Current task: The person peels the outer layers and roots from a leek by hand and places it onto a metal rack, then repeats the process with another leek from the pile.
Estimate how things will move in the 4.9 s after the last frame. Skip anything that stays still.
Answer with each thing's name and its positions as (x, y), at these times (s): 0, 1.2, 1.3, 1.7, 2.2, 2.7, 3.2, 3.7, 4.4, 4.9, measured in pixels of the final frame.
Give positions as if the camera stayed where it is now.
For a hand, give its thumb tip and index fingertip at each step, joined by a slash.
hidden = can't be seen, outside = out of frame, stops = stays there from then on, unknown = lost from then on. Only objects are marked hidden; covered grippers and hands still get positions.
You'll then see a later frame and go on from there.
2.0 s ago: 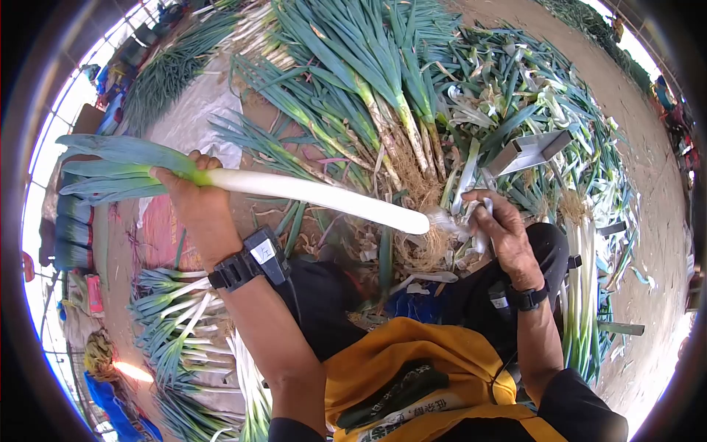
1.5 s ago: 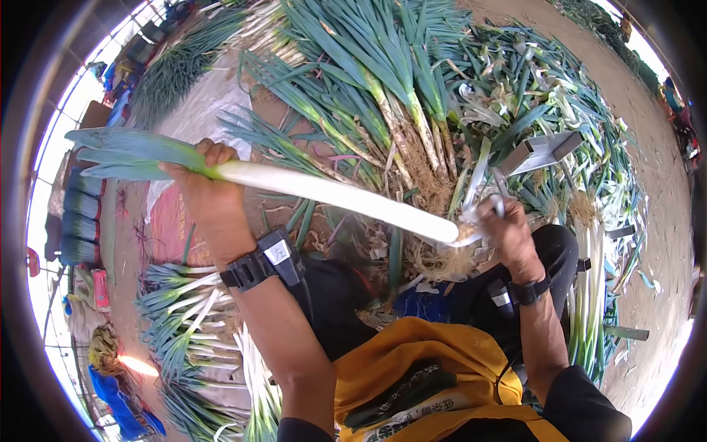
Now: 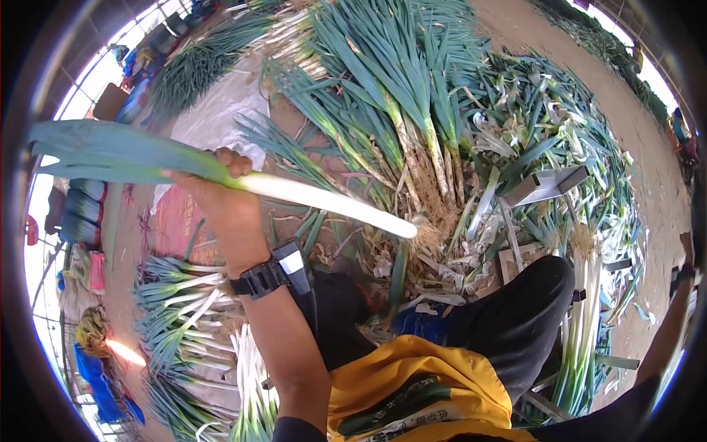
leek with long white stalk: (252, 182) (292, 173) (292, 173) (301, 173) (304, 174) (306, 172) (282, 174) (290, 178) (282, 170) (286, 170)
left hand: (162, 173)/(209, 160) (198, 149)/(251, 143) (196, 151)/(248, 144) (217, 148)/(261, 141) (215, 145)/(265, 139) (215, 146)/(263, 136) (199, 162)/(241, 149) (212, 156)/(249, 145) (190, 158)/(258, 120) (197, 153)/(261, 125)

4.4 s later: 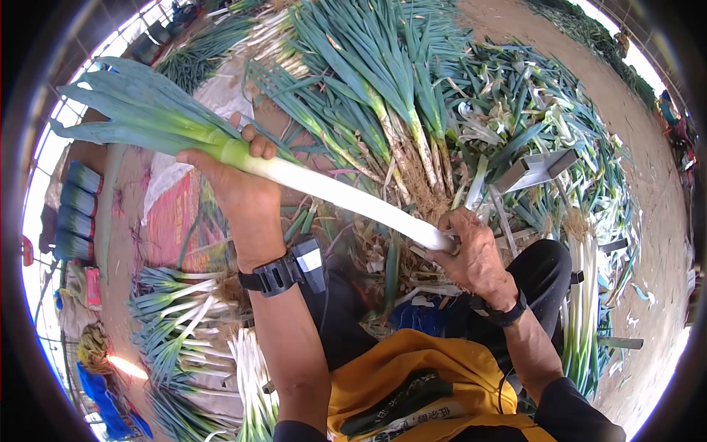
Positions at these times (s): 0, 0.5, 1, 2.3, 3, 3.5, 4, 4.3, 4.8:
leek with long white stalk: (265, 167) (269, 167) (269, 170) (287, 174) (286, 183) (270, 183) (270, 182) (285, 173) (227, 198)
white strip of leek skin: hidden hidden hidden (410, 249) (404, 325) (457, 346) hidden hidden hidden
left hand: (172, 160)/(239, 119) (179, 156)/(242, 123) (181, 155)/(243, 130) (224, 134)/(245, 133) (222, 136)/(241, 136) (211, 143)/(230, 143) (224, 145)/(234, 146) (213, 147)/(234, 147) (156, 187)/(176, 179)
right hand: (436, 253)/(446, 229) (432, 257)/(440, 239) (436, 254)/(444, 236) (445, 277)/(447, 259) (447, 287)/(442, 278) (477, 309)/(472, 306) (569, 238)/(579, 209) (473, 267)/(482, 259) (499, 255)/(499, 242)

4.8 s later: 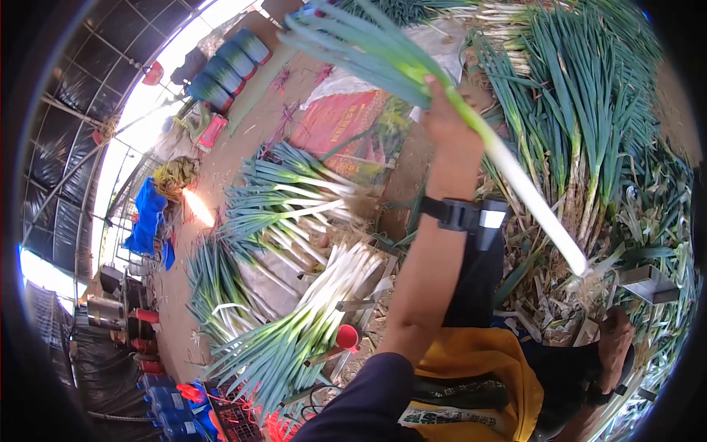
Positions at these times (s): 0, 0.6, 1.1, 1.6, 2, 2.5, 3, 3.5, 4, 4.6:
leek with broad leaves and muddy roots: (597, 166) (597, 166) (597, 166) (597, 166) (598, 169) (608, 162) (565, 177) (570, 179) (568, 190) (547, 157)
long green leek leaf: hidden hidden hidden hidden hidden hidden hidden (581, 95) (588, 102) (632, 310)
bent leek leaf with pale sheath: hidden hidden hidden hidden hidden hidden (581, 123) (602, 129) (609, 130) (575, 132)
left hand: (424, 78)/(442, 85) (251, 155)/(260, 151) (552, 99)/(562, 111) (562, 125)/(567, 133) (566, 125)/(569, 135) (571, 131)/(572, 143) (572, 114)/(562, 118) (583, 123)/(581, 125) (588, 132)/(575, 131) (561, 124)/(543, 118)
right hand: (606, 323)/(612, 313) (576, 313)/(582, 300) (580, 255)/(579, 255) (584, 235)/(586, 234) (578, 222)/(586, 231) (574, 243)/(586, 241) (562, 281)/(581, 275) (580, 204)/(593, 182) (575, 203)/(587, 195) (623, 257)/(629, 240)

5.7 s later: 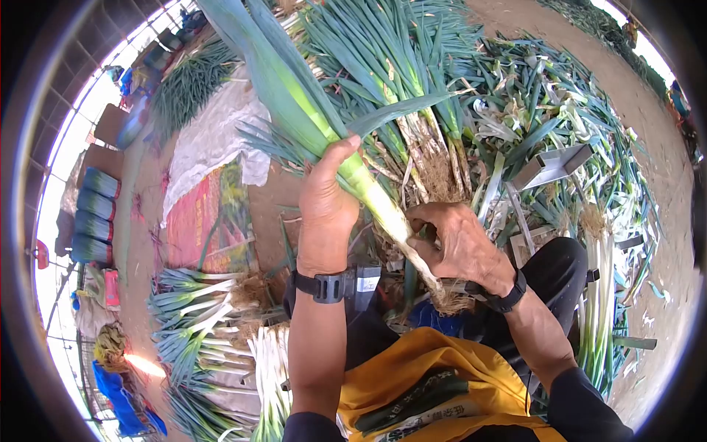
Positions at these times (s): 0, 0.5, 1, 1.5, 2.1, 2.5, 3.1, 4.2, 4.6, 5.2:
leek with broad leaves and muddy roots: (359, 177) (361, 177) (361, 174) (353, 166) (343, 176) (307, 181) (295, 189) (274, 192) (285, 188) (299, 187)
bent leek leaf with pale sheath: (370, 122) (375, 125) (381, 123) (381, 117) (467, 153) (456, 205) (510, 286) hidden hidden hidden
white piece of leek sheath: hidden hidden hidden hidden hidden hidden hidden (464, 248) (482, 274) (468, 274)
left hand: (352, 142)/(342, 131) (358, 143)/(349, 129) (352, 144)/(352, 131) (295, 136)/(360, 110) (290, 122)/(326, 134) (255, 131)/(285, 141) (241, 140)/(275, 150) (216, 156)/(247, 164) (236, 146)/(266, 159) (244, 139)/(271, 151)
right hand: (422, 243)/(415, 225) (426, 233)/(415, 222) (416, 220)/(409, 224) (409, 224)/(395, 218) (447, 183)/(440, 186) (470, 249)/(469, 262) (550, 331)/(527, 318) (662, 246)/(667, 223) (489, 300)/(484, 249) (471, 283)/(465, 258)

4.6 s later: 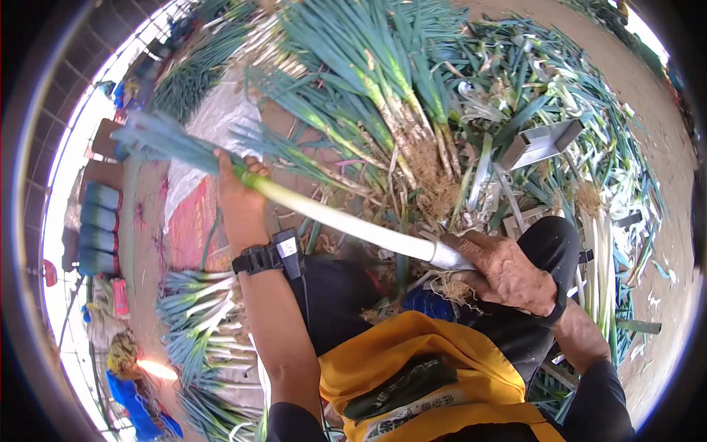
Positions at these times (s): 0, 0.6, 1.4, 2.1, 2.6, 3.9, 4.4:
leek with broad leaves and muddy roots: (262, 185) (265, 183) (240, 190) (262, 196) (259, 203) (238, 188) (248, 189)
white piece of leek sheath: (451, 256) (432, 257) (402, 188) (435, 274) (421, 280) (476, 303) (462, 213)
left hand: (214, 150)/(242, 159) (220, 143)/(246, 152) (192, 175)/(217, 176) (179, 172)/(221, 154) (166, 180)/(208, 162) (165, 186)/(201, 166) (180, 183)/(215, 172)
right hand: (462, 284)/(450, 231) (436, 266)/(428, 241) (610, 287)/(608, 276) (439, 287)/(431, 255) (417, 297)/(421, 272) (485, 315)/(498, 314) (466, 221)/(468, 205)

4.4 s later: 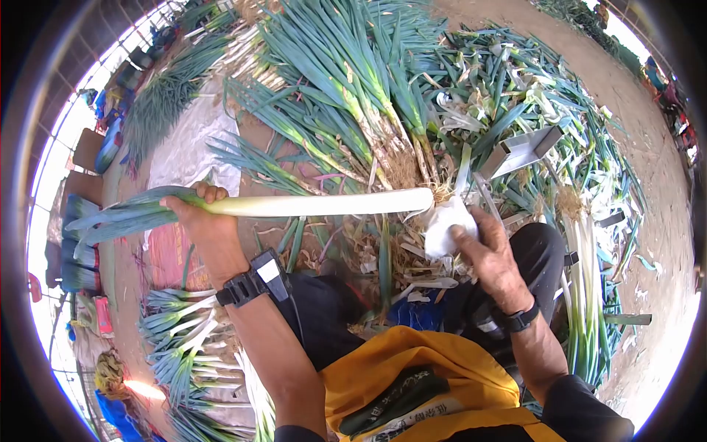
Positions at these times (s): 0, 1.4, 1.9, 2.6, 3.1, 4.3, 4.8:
leek with broad leaves and muddy roots: (229, 207) (229, 203) (219, 216) (234, 205) (266, 183) (300, 190) (310, 191)
white piece of leek sheath: (447, 227) (519, 244) hidden hidden hidden hidden hidden
left hand: (159, 200)/(195, 190) (161, 186)/(196, 178) (155, 203)/(183, 195) (166, 196)/(198, 187) (200, 166)/(240, 156) (261, 135)/(298, 131) (274, 133)/(299, 139)
right hand: (452, 234)/(453, 217) (493, 263)/(487, 263) (633, 159)/(647, 139) (590, 173)/(588, 158) (533, 207)/(527, 167) (322, 213)/(318, 182) (330, 212)/(334, 200)

